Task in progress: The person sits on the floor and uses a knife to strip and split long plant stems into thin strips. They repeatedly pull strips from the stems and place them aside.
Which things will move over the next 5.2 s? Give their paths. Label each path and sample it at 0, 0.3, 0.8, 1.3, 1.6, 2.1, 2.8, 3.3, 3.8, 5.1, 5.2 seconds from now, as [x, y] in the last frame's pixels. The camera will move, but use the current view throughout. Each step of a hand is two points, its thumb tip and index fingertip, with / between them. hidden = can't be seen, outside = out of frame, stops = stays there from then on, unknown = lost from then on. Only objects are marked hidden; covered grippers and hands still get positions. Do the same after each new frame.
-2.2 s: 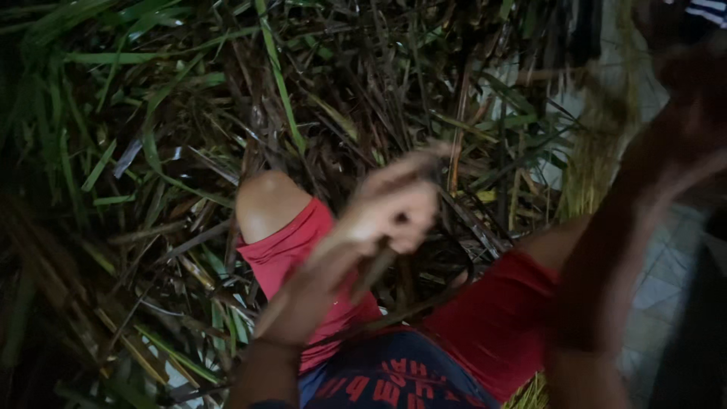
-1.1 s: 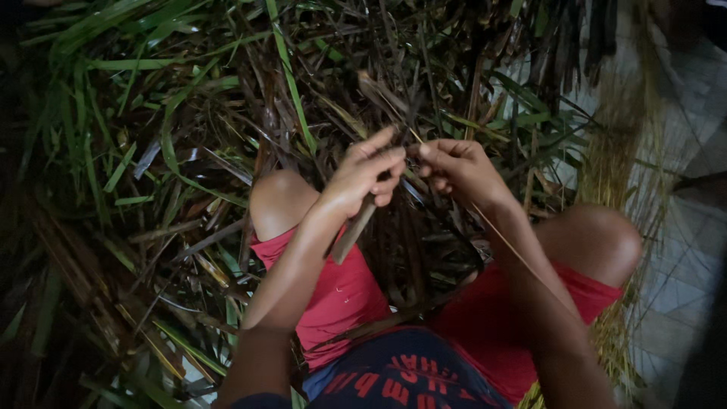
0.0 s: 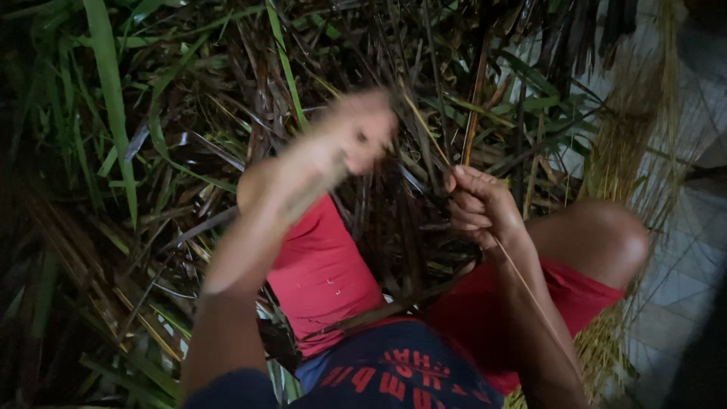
knife with a pale wooden handle: [344, 159] [370, 192] [350, 171] [344, 187] [322, 140] [351, 168] [347, 164] [324, 144] [328, 150] [314, 153] [310, 156]
thin yellow plant strip: [494, 239] [490, 251] [491, 257] [486, 260] [492, 254] [489, 255] [493, 261] outside hidden hidden hidden
left hand: [383, 139]/[401, 105] [407, 162]/[408, 132] [398, 151]/[402, 115] [394, 157]/[403, 131] [365, 108]/[375, 107] [399, 136]/[402, 124] [389, 155]/[396, 144] [346, 100]/[357, 93] [350, 111]/[360, 105] [321, 103]/[330, 100] [317, 105]/[327, 103]
right hand: [460, 179]/[450, 195] [452, 173]/[437, 184] [452, 182]/[439, 192] [449, 186]/[437, 195] [454, 191]/[446, 205] [449, 188]/[440, 201] [454, 199]/[443, 203] [683, 174]/[668, 152] [632, 353]/[616, 354] [457, 171]/[464, 173] [489, 173]/[495, 181]

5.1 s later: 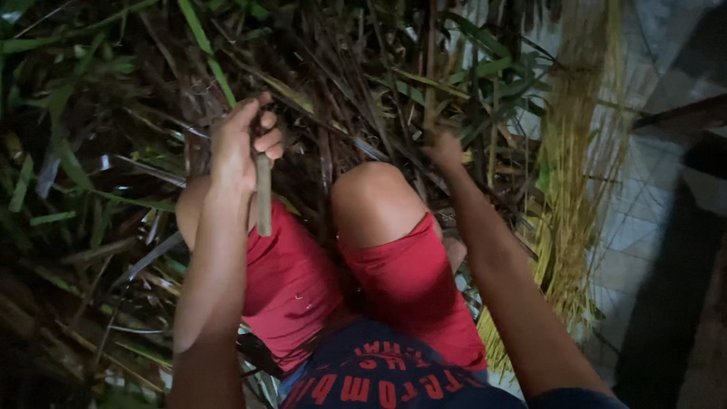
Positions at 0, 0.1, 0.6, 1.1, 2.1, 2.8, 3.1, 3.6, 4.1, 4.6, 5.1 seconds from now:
knife with a pale wooden handle: [262, 159] [258, 162] [273, 155] [322, 176] [376, 226] [366, 219] [342, 197] [352, 200] [380, 209] [385, 233] [358, 198]
long brown palm leaf stem: [431, 80] [448, 74] [573, 76] [451, 34] [385, 68] [346, 77] [351, 84] [352, 76] [387, 77] [358, 86] [382, 108]
left hand: [259, 101]/[269, 95] [256, 104]/[267, 99] [272, 105]/[281, 104] [328, 152]/[324, 130] [402, 220]/[417, 190] [392, 217]/[409, 199] [367, 182]/[377, 162] [362, 173]/[369, 144] [392, 211]/[401, 179] [408, 235]/[411, 195] [393, 179]/[405, 175]
right hand: [421, 150]/[428, 150] [454, 147]/[460, 155] [589, 194]/[589, 188] [454, 145]/[446, 142] [439, 188]/[435, 204] [417, 200]/[412, 210] [420, 213]/[414, 222] [418, 197]/[410, 204] [426, 190]/[416, 198] [429, 205]/[418, 211] [451, 231]/[440, 244]

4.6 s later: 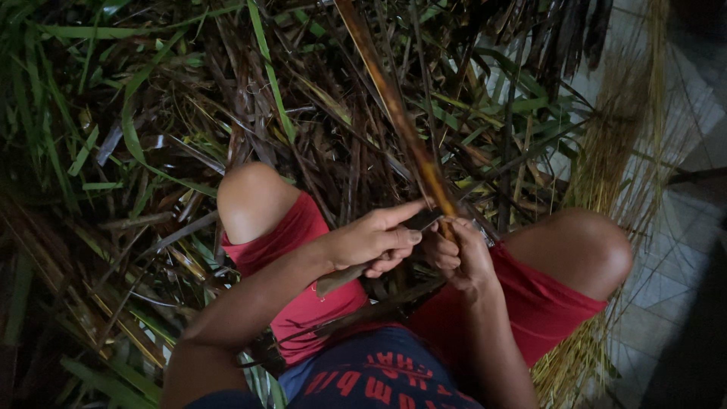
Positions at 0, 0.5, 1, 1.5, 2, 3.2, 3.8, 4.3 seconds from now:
knife with a pale wooden handle: [398, 241] [377, 204] [312, 67] [403, 239] [372, 195] [316, 131] [368, 173] [324, 122]
long brown palm leaf stem: [392, 102] [412, 125] [408, 148] [425, 143] [429, 175] [406, 183] [427, 157] [420, 172]
orange-brown leaf strip: hidden hidden [224, 129] [340, 116] hidden [340, 185] hidden hidden
left hand: [419, 245]/[428, 210] [412, 191]/[425, 189] [334, 30]/[360, 48] [433, 236]/[446, 207] [413, 187]/[424, 181] [346, 95]/[342, 82] [391, 146]/[398, 120] [344, 88]/[335, 86]
right hand: [445, 224]/[433, 228] [462, 252]/[450, 262] [481, 281]/[472, 297] [456, 222]/[446, 232] [465, 260]/[452, 267] [483, 330]/[478, 342] [420, 140]/[410, 148] [429, 181]/[438, 204]

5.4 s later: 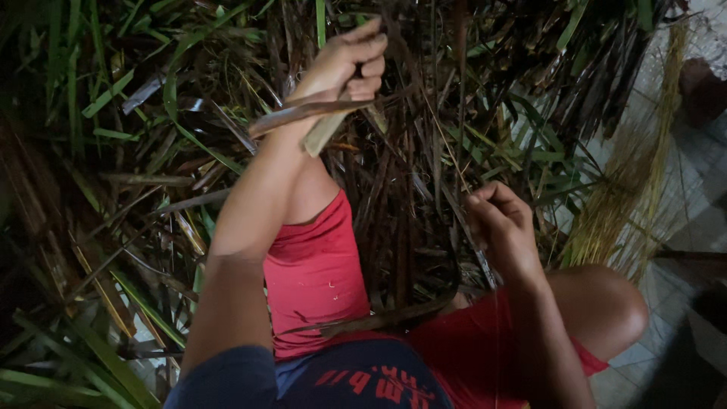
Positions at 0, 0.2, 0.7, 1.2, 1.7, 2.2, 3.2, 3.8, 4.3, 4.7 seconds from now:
knife with a pale wooden handle: [350, 91] [340, 68] [230, 4] [404, 198] [380, 126] [407, 220] [388, 175] [417, 266] [408, 268] [371, 155]
long brown palm leaf stem: [463, 187] [469, 189] [519, 189] [491, 165] [468, 164] [466, 144] [462, 187] [464, 168] [442, 186] [451, 215]
orange-brown leaf strip: [324, 110] [307, 123] [313, 145] stops
left hand: [387, 48]/[388, 20] [374, 22]/outside outside/[328, 10] [433, 156]/[437, 145] [433, 87]/[422, 97] [445, 185]/[448, 181] [441, 148]/[459, 141] [453, 271]/[462, 242] [449, 266]/[470, 254] [416, 135]/[432, 131]
right hand: [472, 206]/[477, 215] [482, 217]/[492, 226] [525, 206]/[524, 214] [494, 187]/[493, 186] [483, 227]/[480, 219] [484, 238]/[480, 238] [490, 353]/[494, 346] [472, 282]/[469, 290] [465, 302]/[465, 314] [502, 380]/[499, 374]

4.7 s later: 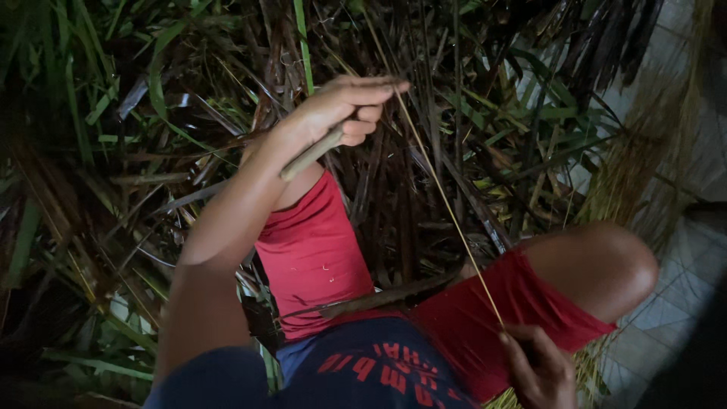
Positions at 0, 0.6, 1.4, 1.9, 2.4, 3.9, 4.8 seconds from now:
knife with a pale wooden handle: [346, 127] [268, 34] [375, 207] [349, 159] [367, 222] [397, 232] [245, 92]
long brown palm leaf stem: [437, 182] [441, 175] [445, 167] [436, 170] [428, 186] [461, 191] [464, 228]
left hand: [389, 101]/[409, 94] outside/[309, 9] [420, 181]/[443, 159] [383, 115]/[389, 94] [398, 187]/[412, 156] [428, 218]/[445, 184] [270, 38]/[278, 34]

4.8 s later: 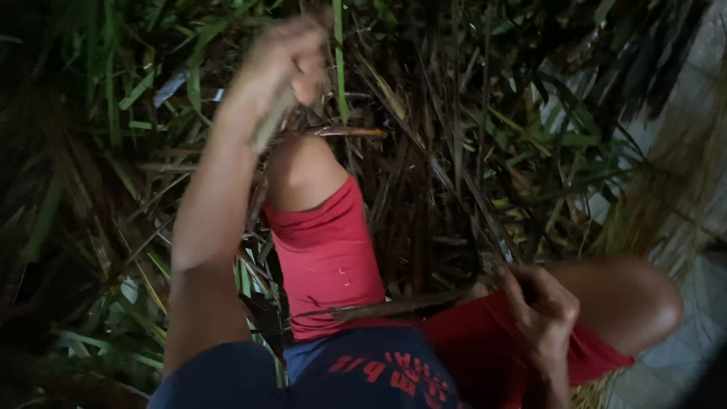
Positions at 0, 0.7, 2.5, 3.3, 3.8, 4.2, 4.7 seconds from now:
knife with a pale wooden handle: [291, 91] [383, 181] [417, 213] [384, 170] [412, 203] [394, 161] [440, 219]
long brown palm leaf stem: [488, 244] [478, 207] hidden [535, 238] [508, 277] [497, 275] [519, 274]
left hand: [322, 41]/[330, 38] [427, 151]/[435, 130] [476, 190]/[509, 144] [412, 140]/[431, 117] [438, 196]/[450, 161] [418, 112]/[432, 107] [467, 221]/[483, 186]
right hand: [508, 276]/[508, 276] [485, 254]/[484, 250] unknown

